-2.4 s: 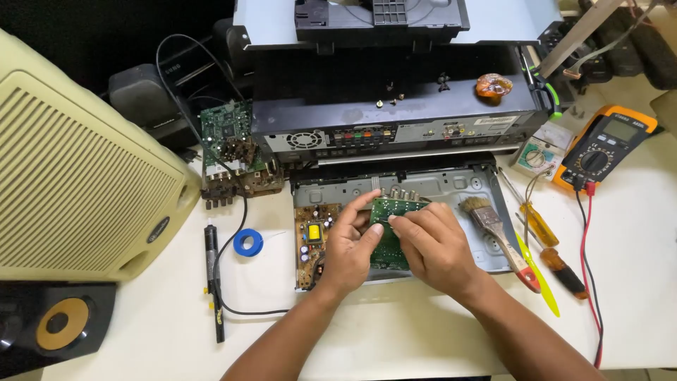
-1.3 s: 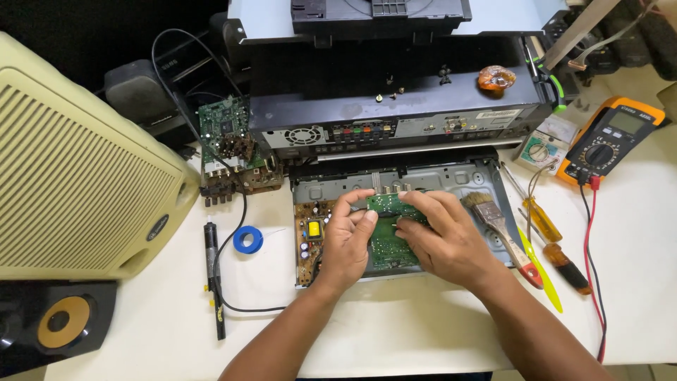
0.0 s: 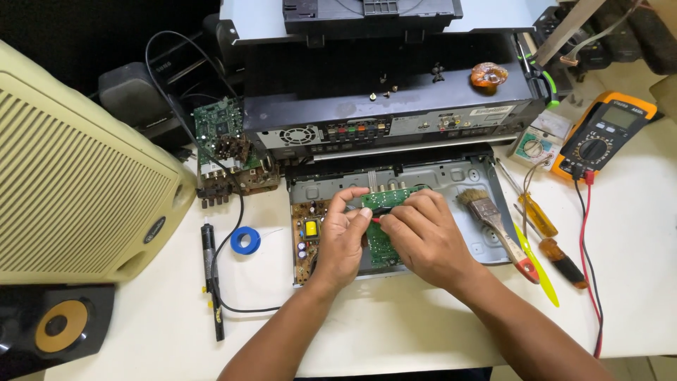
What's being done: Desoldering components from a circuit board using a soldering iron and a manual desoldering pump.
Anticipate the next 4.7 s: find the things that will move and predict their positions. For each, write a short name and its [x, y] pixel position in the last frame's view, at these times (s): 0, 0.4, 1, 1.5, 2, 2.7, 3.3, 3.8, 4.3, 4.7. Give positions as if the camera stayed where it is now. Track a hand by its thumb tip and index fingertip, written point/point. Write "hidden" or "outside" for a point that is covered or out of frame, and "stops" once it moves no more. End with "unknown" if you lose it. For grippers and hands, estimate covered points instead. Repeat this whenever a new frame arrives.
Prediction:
green circuit board: [389, 225] [391, 226] [390, 226] [389, 226] [390, 227] [390, 219] [389, 213] stops
red and black test probes: [380, 216] [381, 216] [380, 217] [388, 212] stops
right hand: [385, 221]/[383, 222] [385, 221]/[384, 222] [383, 223]/[382, 225] [399, 215]/[397, 218] [398, 214]/[395, 215] [407, 217]/[399, 218] [394, 218]/[390, 216] stops

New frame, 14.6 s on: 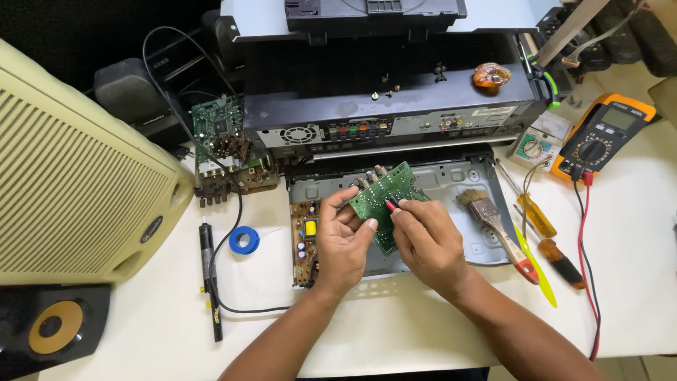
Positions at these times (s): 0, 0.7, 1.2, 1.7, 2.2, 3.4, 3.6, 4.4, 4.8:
red and black test probes: [394, 205] [395, 205] [395, 204] [396, 206] [397, 206] [397, 206] [398, 206] [403, 206] [407, 201]
right hand: [399, 210]/[395, 214] [400, 209]/[397, 213] [399, 209]/[396, 212] [401, 210]/[399, 215] [404, 209]/[399, 215] [402, 209]/[398, 215] [403, 209]/[399, 217] [409, 208]/[404, 215] [413, 203]/[407, 203]

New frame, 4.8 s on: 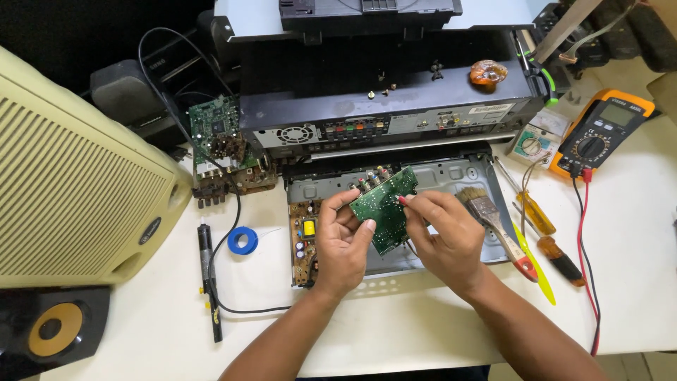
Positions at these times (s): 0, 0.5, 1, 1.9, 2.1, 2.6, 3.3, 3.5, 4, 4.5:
red and black test probes: [404, 200] [417, 192] [411, 199] stops
right hand: [411, 202]/[404, 202] [428, 192]/[420, 192] [417, 201]/[411, 202] [420, 200]/[411, 213] stops

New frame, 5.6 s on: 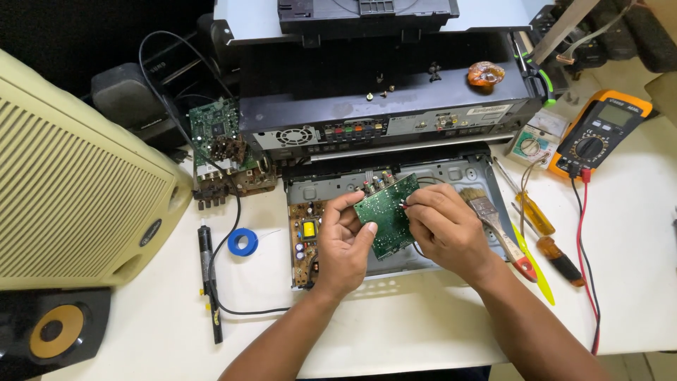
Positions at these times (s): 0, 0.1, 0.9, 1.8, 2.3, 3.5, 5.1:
left hand: [372, 224]/[361, 196] [372, 224]/[361, 196] [370, 223]/[359, 193] [369, 224]/[362, 191] [367, 223]/[361, 193] [367, 222]/[361, 191] [359, 219]/[349, 190]

